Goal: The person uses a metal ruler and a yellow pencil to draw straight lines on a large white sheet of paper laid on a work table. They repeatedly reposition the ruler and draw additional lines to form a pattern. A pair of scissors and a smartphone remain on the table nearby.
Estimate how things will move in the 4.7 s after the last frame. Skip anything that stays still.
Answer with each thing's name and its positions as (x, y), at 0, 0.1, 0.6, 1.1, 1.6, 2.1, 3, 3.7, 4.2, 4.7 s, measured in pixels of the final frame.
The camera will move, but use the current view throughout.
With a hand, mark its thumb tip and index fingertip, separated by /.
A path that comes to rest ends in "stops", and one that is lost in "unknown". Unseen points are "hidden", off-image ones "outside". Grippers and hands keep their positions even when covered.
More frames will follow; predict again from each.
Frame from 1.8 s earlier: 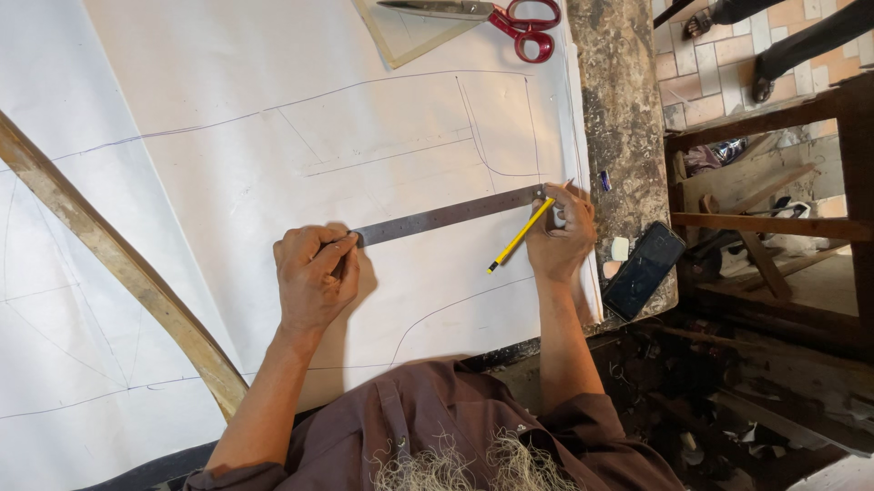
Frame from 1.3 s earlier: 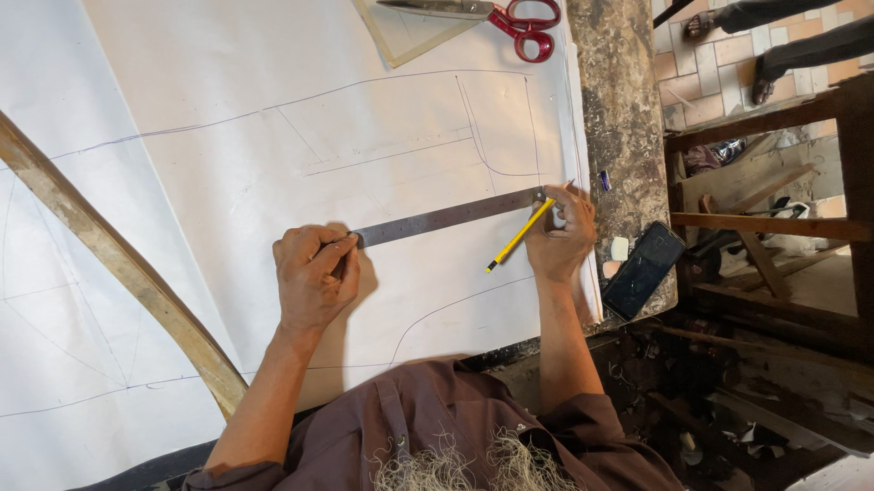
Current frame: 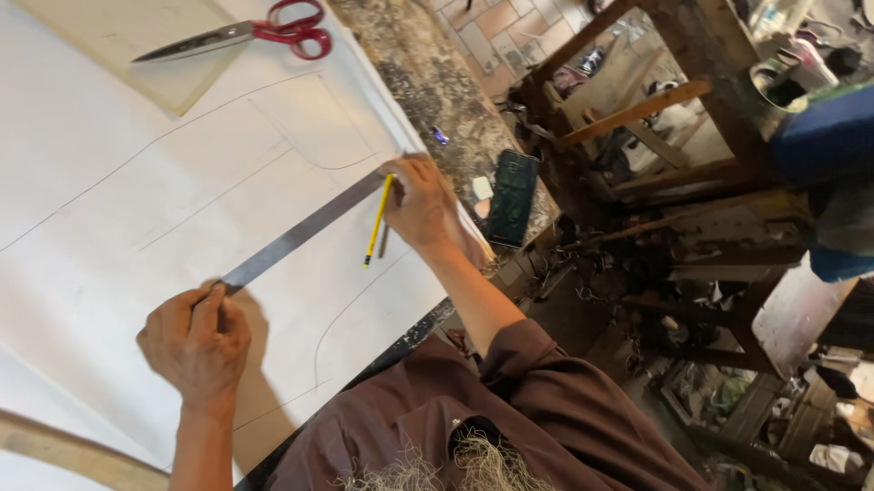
metal ruler: (300, 233) (306, 229) (308, 230) (310, 230) (303, 224) (283, 213) (327, 247) (330, 259) stops
yellow pencil: (380, 215) (379, 219) (379, 214) (370, 212) (370, 223) (364, 224) (401, 296) (408, 280) (409, 290) (426, 304)
left hand: (214, 295)/(218, 293) (219, 300)/(218, 297) (282, 294)/(241, 289) (284, 273)/(245, 271) (280, 273)/(243, 256) (277, 264)/(218, 247) (324, 216)/(271, 171) (325, 237)/(278, 180) (319, 236)/(280, 186) (315, 238)/(279, 188)
right hand: (391, 181)/(381, 166) (383, 179)/(378, 166) (377, 191)/(384, 165) (368, 215)/(375, 168) (374, 216)/(367, 175) (359, 216)/(351, 184) (366, 292)/(358, 277) (368, 273)/(364, 259) (380, 272)/(374, 260) (409, 281)/(410, 261)

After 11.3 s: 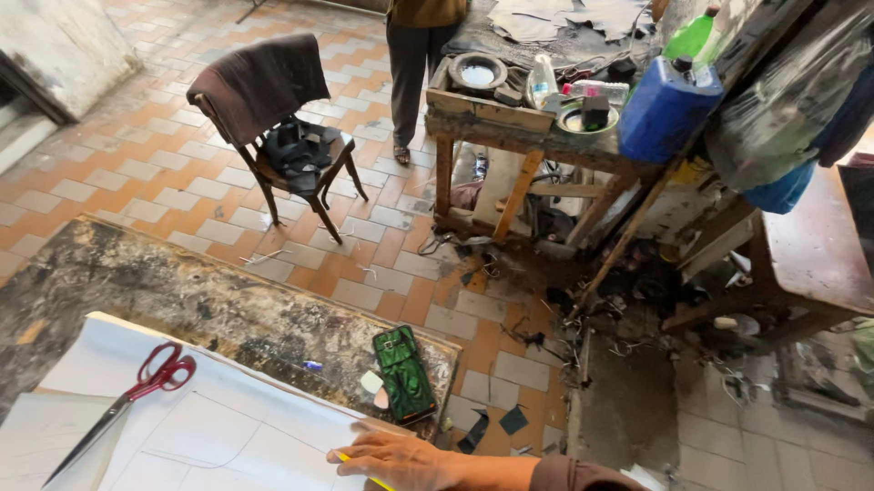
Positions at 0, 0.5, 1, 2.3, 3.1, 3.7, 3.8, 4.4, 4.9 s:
yellow pencil: (366, 472) (340, 465) outside outside outside stops
right hand: (356, 479)/(332, 470) (352, 472)/(332, 470) outside/(339, 482) outside/(334, 487) outside/(340, 485) outside/(337, 487) stops

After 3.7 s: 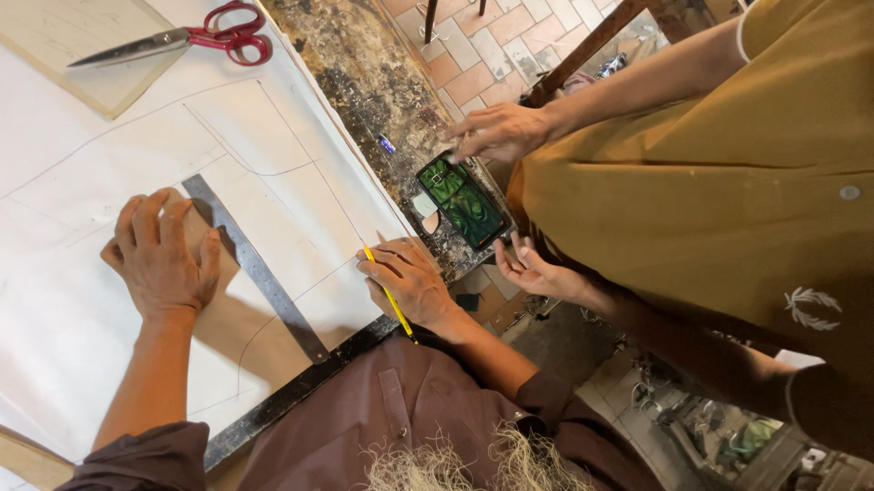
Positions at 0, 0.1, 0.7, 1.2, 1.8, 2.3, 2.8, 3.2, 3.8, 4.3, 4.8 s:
metal ruler: (255, 267) (257, 268) (253, 267) (254, 267) (254, 268) (254, 269) (252, 272) (254, 271) (250, 258) (253, 261) (213, 237)
left hand: (223, 218)/(195, 195) (219, 220)/(193, 197) (217, 218)/(191, 200) (215, 215)/(191, 200) (217, 214)/(192, 198) (219, 217)/(189, 192) (206, 216)/(174, 182) (207, 215)/(173, 175) (225, 214)/(189, 162) (253, 228)/(222, 164) (182, 199)/(120, 161)
right hand: (370, 281)/(363, 267) (370, 281)/(361, 265) (370, 277)/(360, 264) (369, 278)/(361, 265) (371, 279)/(361, 266) (372, 279)/(362, 265) (363, 275)/(351, 257) (365, 272)/(356, 257) (368, 266)/(362, 262) (366, 266)/(361, 259) (354, 276)/(350, 251)

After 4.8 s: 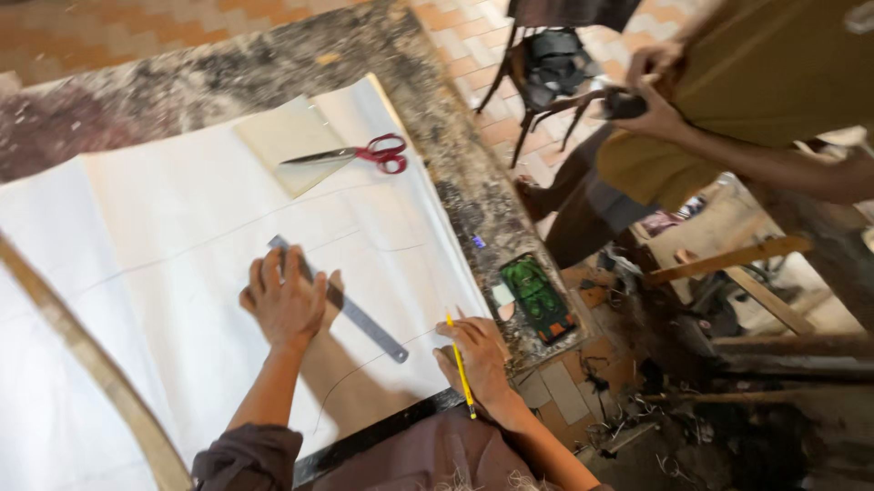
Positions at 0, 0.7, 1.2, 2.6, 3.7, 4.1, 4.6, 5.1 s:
metal ruler: (339, 299) (341, 262) (320, 219) (392, 209) stops
yellow pencil: (460, 366) (424, 287) (409, 227) (466, 227) stops
left hand: (327, 267)/(297, 235) (310, 275)/(278, 255) (321, 245)/(298, 219) (376, 242)/(360, 211) stops
right hand: (437, 353)/(439, 329) (405, 277)/(411, 259) (393, 216)/(396, 200) (455, 211)/(455, 199) (459, 211)/(459, 199) stops

